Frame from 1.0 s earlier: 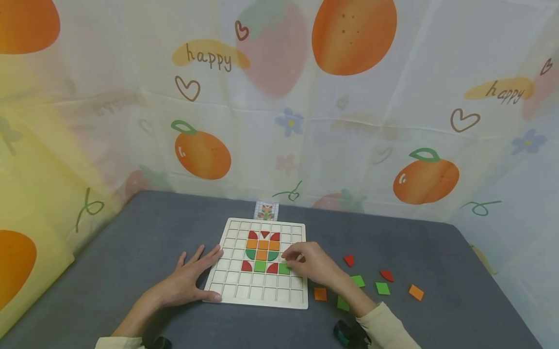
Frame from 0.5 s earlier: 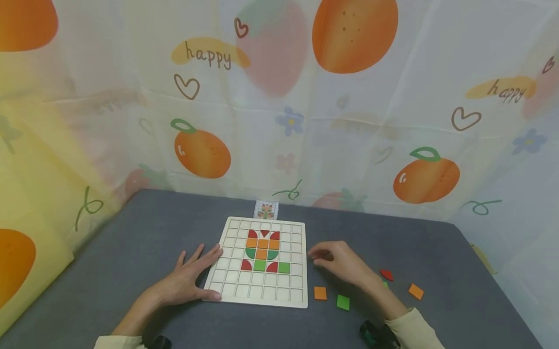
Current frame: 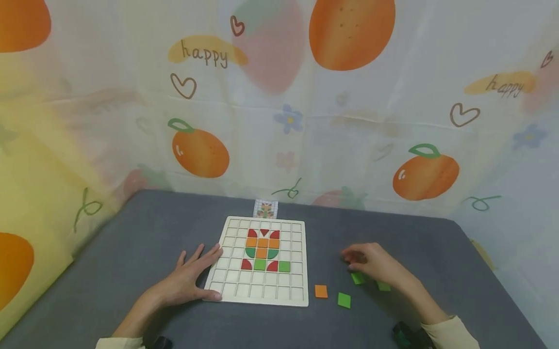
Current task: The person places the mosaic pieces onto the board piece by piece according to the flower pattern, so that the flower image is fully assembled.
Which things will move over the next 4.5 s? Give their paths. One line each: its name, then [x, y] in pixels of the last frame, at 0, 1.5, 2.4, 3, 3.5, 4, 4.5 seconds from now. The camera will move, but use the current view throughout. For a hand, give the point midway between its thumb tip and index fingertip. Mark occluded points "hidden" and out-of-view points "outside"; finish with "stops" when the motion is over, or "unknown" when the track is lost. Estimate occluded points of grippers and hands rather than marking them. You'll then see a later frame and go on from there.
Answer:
green square tile: [358, 278] [351, 274] [310, 257] [283, 254] [260, 255] [243, 258] [235, 262]
right hand: [338, 261] [340, 267] [301, 251] [274, 247] [251, 247] [234, 251] [227, 254]

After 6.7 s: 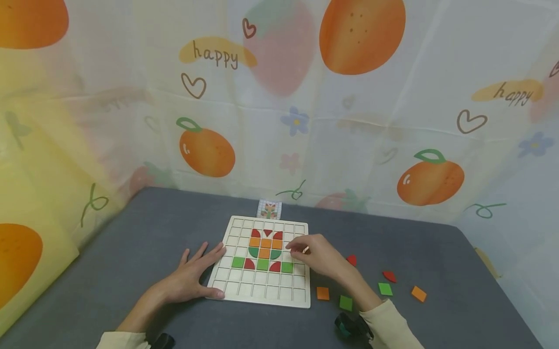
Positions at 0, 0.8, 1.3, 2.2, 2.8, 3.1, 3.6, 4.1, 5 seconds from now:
green square tile: [346, 302] [346, 302] [346, 302] [344, 302] [323, 290] [314, 285] [298, 281] [280, 276] [260, 276]
right hand: [283, 251] [326, 279] [338, 299] [335, 295] [317, 282] [307, 279] [291, 274] [273, 270] [255, 270]

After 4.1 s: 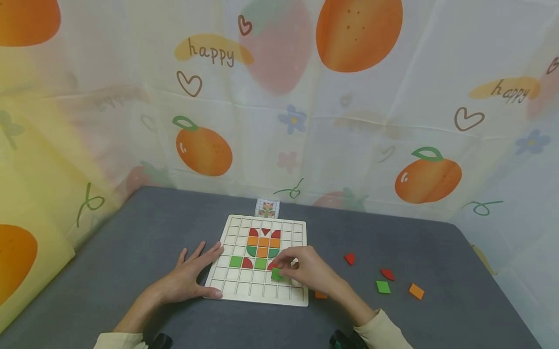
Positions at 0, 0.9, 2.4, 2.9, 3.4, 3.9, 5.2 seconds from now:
green square tile: [278, 275] [258, 275] stops
orange square tile: [321, 295] [321, 295] [321, 295] [321, 295] [321, 295] [320, 291] [306, 282]
right hand: [271, 269] [253, 269] [256, 272] [280, 272] [302, 277] [311, 287] [297, 275]

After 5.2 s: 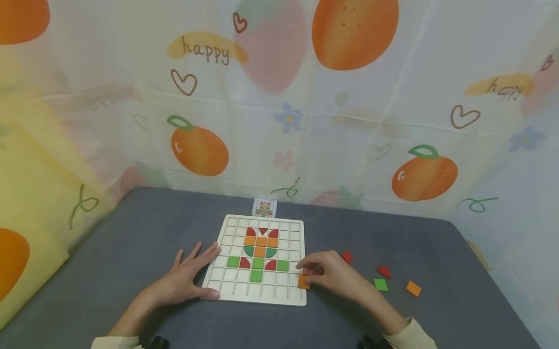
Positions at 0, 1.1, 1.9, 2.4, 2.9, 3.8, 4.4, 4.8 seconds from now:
orange square tile: [304, 281] [274, 275] [269, 277] stops
right hand: [295, 275] [265, 268] [261, 271] [262, 270] [268, 271] [319, 265] [374, 276] [396, 283]

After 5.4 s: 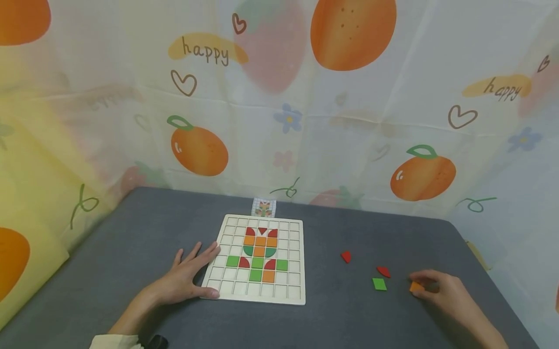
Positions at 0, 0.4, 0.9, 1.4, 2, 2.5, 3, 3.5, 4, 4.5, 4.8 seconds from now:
orange square tile: [417, 288] [416, 290] [410, 289] [391, 277] [366, 270] [348, 263] [327, 263] [309, 262] [284, 260] [261, 264] [249, 269]
right hand: [403, 286] [404, 284] [399, 281] [379, 270] [353, 263] [336, 256] [316, 255] [298, 257] [272, 256] [249, 259] [238, 263]

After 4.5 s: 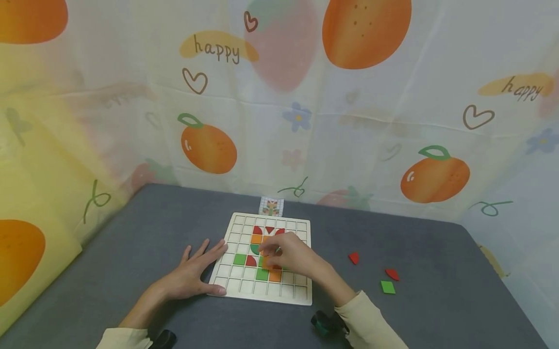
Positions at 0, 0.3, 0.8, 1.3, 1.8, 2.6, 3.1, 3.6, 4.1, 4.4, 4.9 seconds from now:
orange square tile: [268, 263] [256, 268] [249, 273] stops
right hand: [257, 257] [245, 261] [239, 265] [239, 266] [240, 266] [258, 261] [293, 250] [328, 247] [345, 256] stops

